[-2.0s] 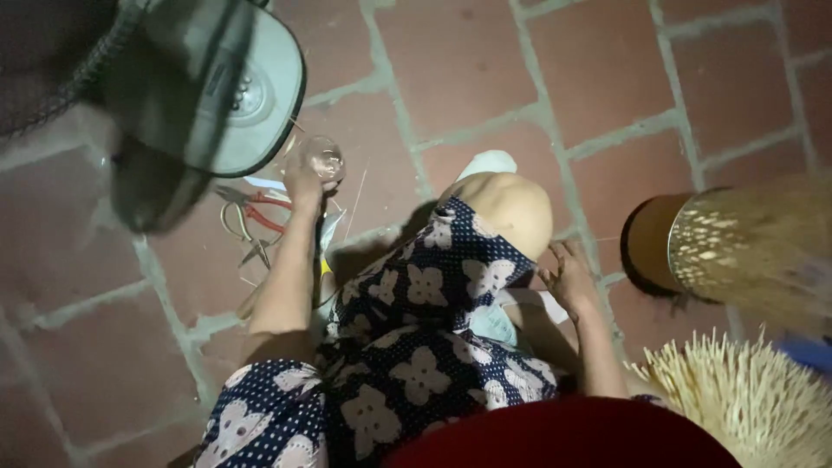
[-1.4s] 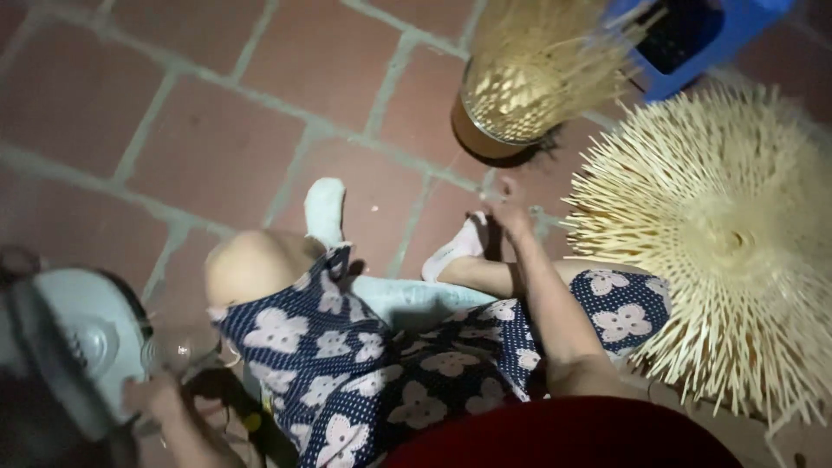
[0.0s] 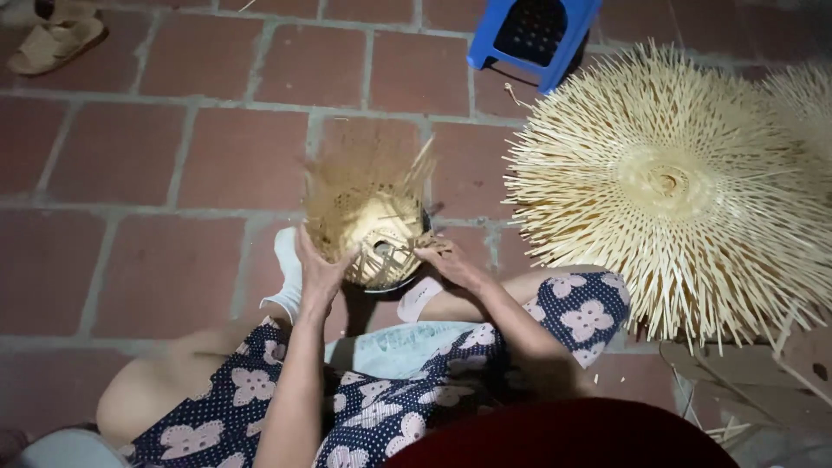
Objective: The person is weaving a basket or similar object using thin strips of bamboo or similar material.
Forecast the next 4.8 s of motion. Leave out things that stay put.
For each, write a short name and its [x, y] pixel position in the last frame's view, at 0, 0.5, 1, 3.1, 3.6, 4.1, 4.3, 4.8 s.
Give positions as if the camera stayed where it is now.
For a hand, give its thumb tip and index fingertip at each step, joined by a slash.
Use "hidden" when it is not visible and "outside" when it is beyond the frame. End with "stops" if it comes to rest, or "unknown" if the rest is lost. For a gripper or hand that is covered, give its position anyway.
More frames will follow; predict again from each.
metal pot: [378, 250] [367, 237] [367, 237] [367, 237] [355, 258] [357, 237] stops
woven bamboo disc: [374, 227] [362, 221] [355, 188] [203, 248] [125, 339] stops
woven bamboo disc: [666, 182] [666, 182] [666, 182] [700, 128] [649, 114] [573, 94] [531, 83] [359, 197]
left hand: [357, 249]/[305, 217] [359, 250]/[329, 229] [387, 273]/[321, 217] [308, 256]/[278, 237] [338, 295]/[324, 287] [373, 228]/[355, 210] [403, 212]/[400, 193] [159, 285]/[133, 266]
right hand: [418, 252]/[413, 246] [370, 283]/[351, 243] [364, 236]/[363, 217] [726, 154]/[735, 152] unknown

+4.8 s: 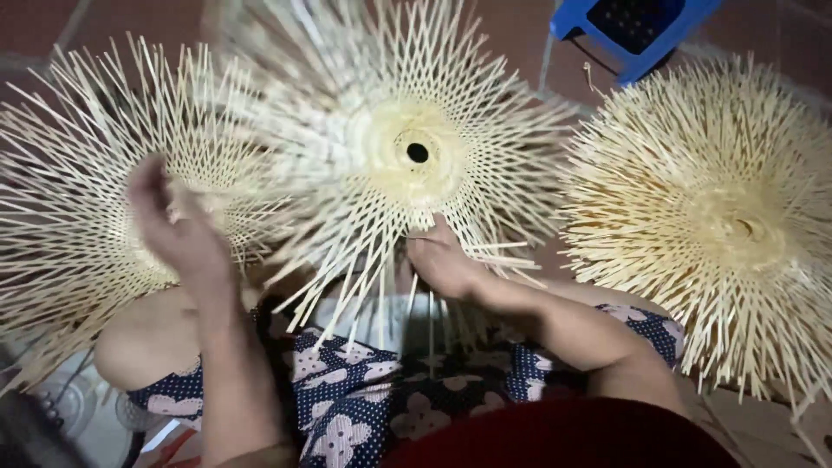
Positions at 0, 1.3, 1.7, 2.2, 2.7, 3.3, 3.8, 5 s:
woven bamboo disc: [417, 153] [429, 183] [422, 190] [412, 190] [406, 177] [409, 186] [412, 205] [397, 165]
left hand: [206, 184]/[185, 157] [402, 227]/[378, 187] [424, 234]/[416, 158] [417, 230]/[409, 160] [410, 214]/[402, 148] [410, 217]/[400, 162] [413, 215]/[399, 185] [312, 247]/[332, 231]
right hand: [415, 251]/[420, 257] [512, 251]/[512, 234] [477, 223]/[493, 179] [419, 227]/[422, 160] [413, 210]/[416, 149] [413, 215]/[415, 159] [420, 197]/[415, 177] [447, 177]/[435, 169]

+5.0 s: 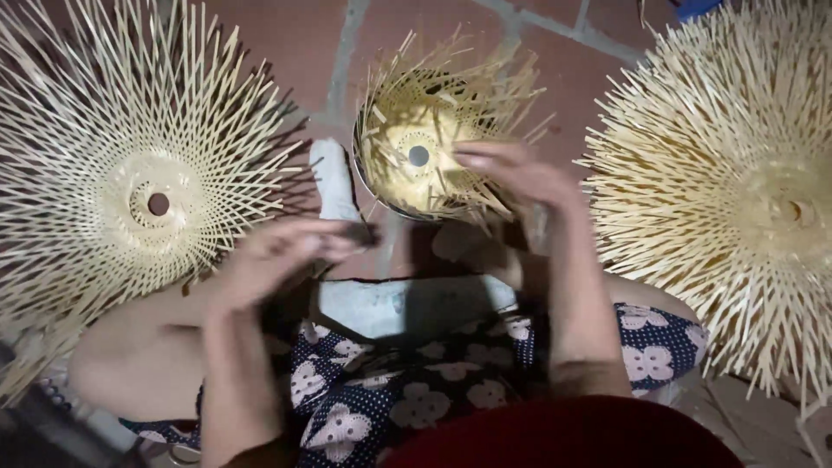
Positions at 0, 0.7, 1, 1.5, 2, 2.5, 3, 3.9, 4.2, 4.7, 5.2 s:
metal pot: [416, 159] [427, 179] [460, 173] [533, 127] [538, 184] stops
woven bamboo disc: [153, 202] [153, 202] [153, 202] [153, 202] [153, 202] [173, 262] [323, 158] [460, 271] [461, 284] [464, 294] [464, 298]
woven bamboo disc: [424, 146] [438, 164] [482, 148] [608, 73] [624, 50] stops
left hand: [332, 242]/[352, 223] [420, 229]/[385, 178] [408, 238]/[393, 200] [326, 323]/[319, 283] [199, 428]/[204, 431] [212, 293]/[210, 293] [173, 143]/[172, 148] [468, 313]/[413, 264] [469, 299]/[437, 244] [436, 261]/[419, 225] [457, 272]/[435, 215]
right hand: [478, 163]/[465, 151] [484, 183]/[491, 180] [517, 173]/[520, 174] [603, 115]/[582, 121] [471, 204]/[467, 205] [463, 231]/[461, 231] [479, 241]/[513, 169] [589, 201]/[604, 176] [570, 238]/[592, 208] [486, 247]/[510, 199] [462, 275]/[489, 235]

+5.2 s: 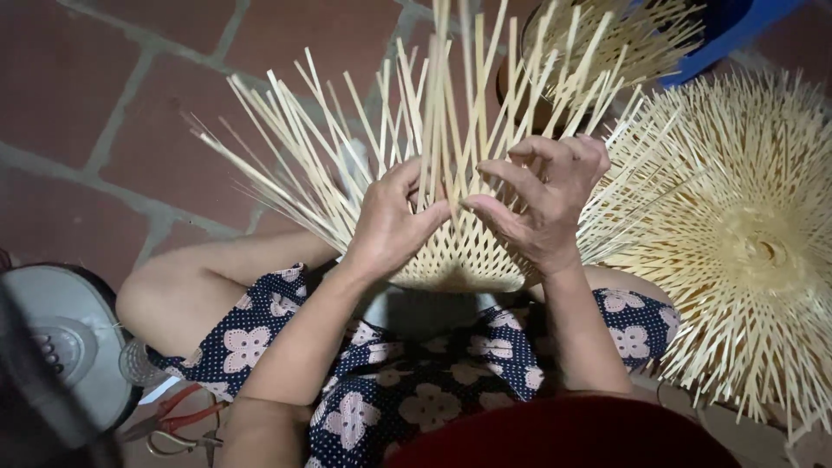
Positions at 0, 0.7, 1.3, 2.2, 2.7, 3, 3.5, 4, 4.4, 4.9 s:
woven bamboo disc: [458, 237] [473, 247] [473, 250] [469, 254] [475, 249] [474, 251] [460, 251] [476, 253] [472, 249] [461, 248]
left hand: [456, 202]/[440, 153] [457, 222]/[472, 221] [459, 218]/[466, 213] [460, 219]/[452, 215] [464, 211]/[465, 208] [463, 211]/[458, 207] [447, 204]/[441, 173] [443, 236]/[446, 220] [431, 188]/[424, 143] [429, 179]/[423, 160]
right hand: [461, 206]/[487, 168] [465, 188]/[485, 179] [479, 186]/[483, 171] [474, 190]/[476, 173] [475, 182]/[481, 179] [473, 181]/[486, 172] [479, 177]/[476, 175] [541, 196]/[554, 191] [524, 172]/[534, 167] [528, 161]/[539, 156]

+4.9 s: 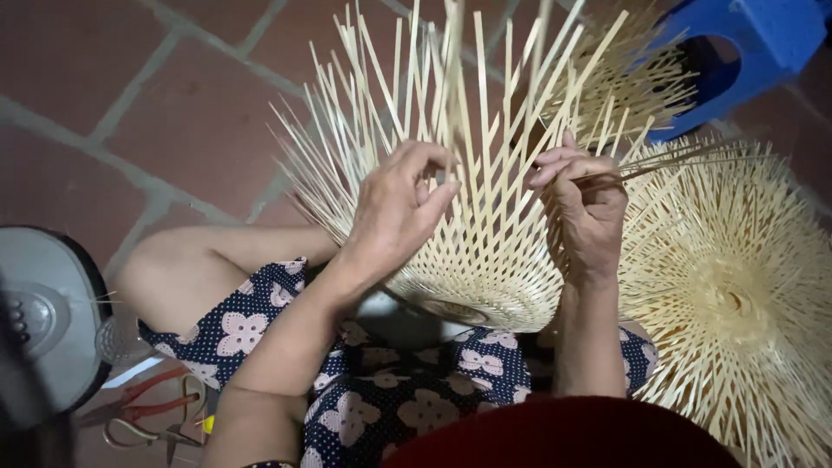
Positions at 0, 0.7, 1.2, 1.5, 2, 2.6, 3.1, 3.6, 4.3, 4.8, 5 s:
woven bamboo disc: [478, 254] [473, 254] [477, 254] [477, 257] [484, 264] [502, 260] [505, 243] [492, 246] [480, 256] [481, 260] [474, 255]
left hand: [452, 185]/[449, 166] [450, 207]/[443, 183] [450, 219]/[443, 216] [457, 213]/[452, 176] [463, 220]/[465, 189] [495, 225]/[481, 225] [522, 175]/[504, 174] [486, 204]/[468, 199] [482, 223]/[481, 218] [486, 230]/[493, 225] [476, 214]/[468, 197]
right hand: [550, 179]/[561, 176] [546, 179]/[557, 178] [541, 178]/[549, 177] [532, 183]/[540, 179] [515, 180]/[521, 178] [551, 190]/[559, 172] [535, 148]/[536, 130] [508, 180]/[507, 171] [490, 198]/[496, 187] [488, 201]/[493, 184] [506, 207]/[499, 186]

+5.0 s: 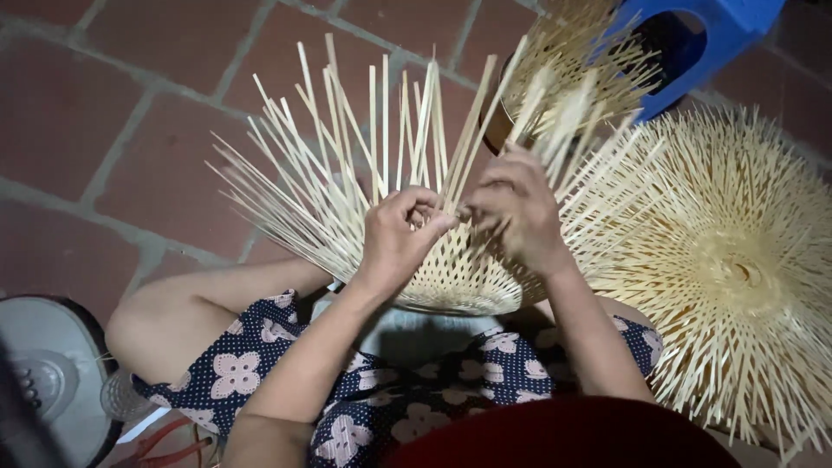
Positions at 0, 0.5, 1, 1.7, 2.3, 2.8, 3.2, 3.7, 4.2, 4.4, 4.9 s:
left hand: [452, 220]/[442, 204] [459, 229]/[458, 226] [450, 228]/[459, 230] [439, 207]/[444, 179] [447, 211]/[452, 204] [456, 219]/[457, 214] [457, 223]/[451, 182] [455, 229]/[454, 225] [452, 226]/[455, 193] [450, 229]/[456, 223] [466, 224]/[463, 217]
right hand: [478, 208]/[470, 188] [465, 201]/[470, 186] [467, 193]/[470, 162] [462, 205]/[469, 194] [468, 203]/[469, 193] [471, 205]/[475, 198] [478, 214]/[480, 211] [474, 207]/[482, 207] [475, 224]/[474, 213] [480, 208]/[483, 204] [481, 205]/[487, 204]

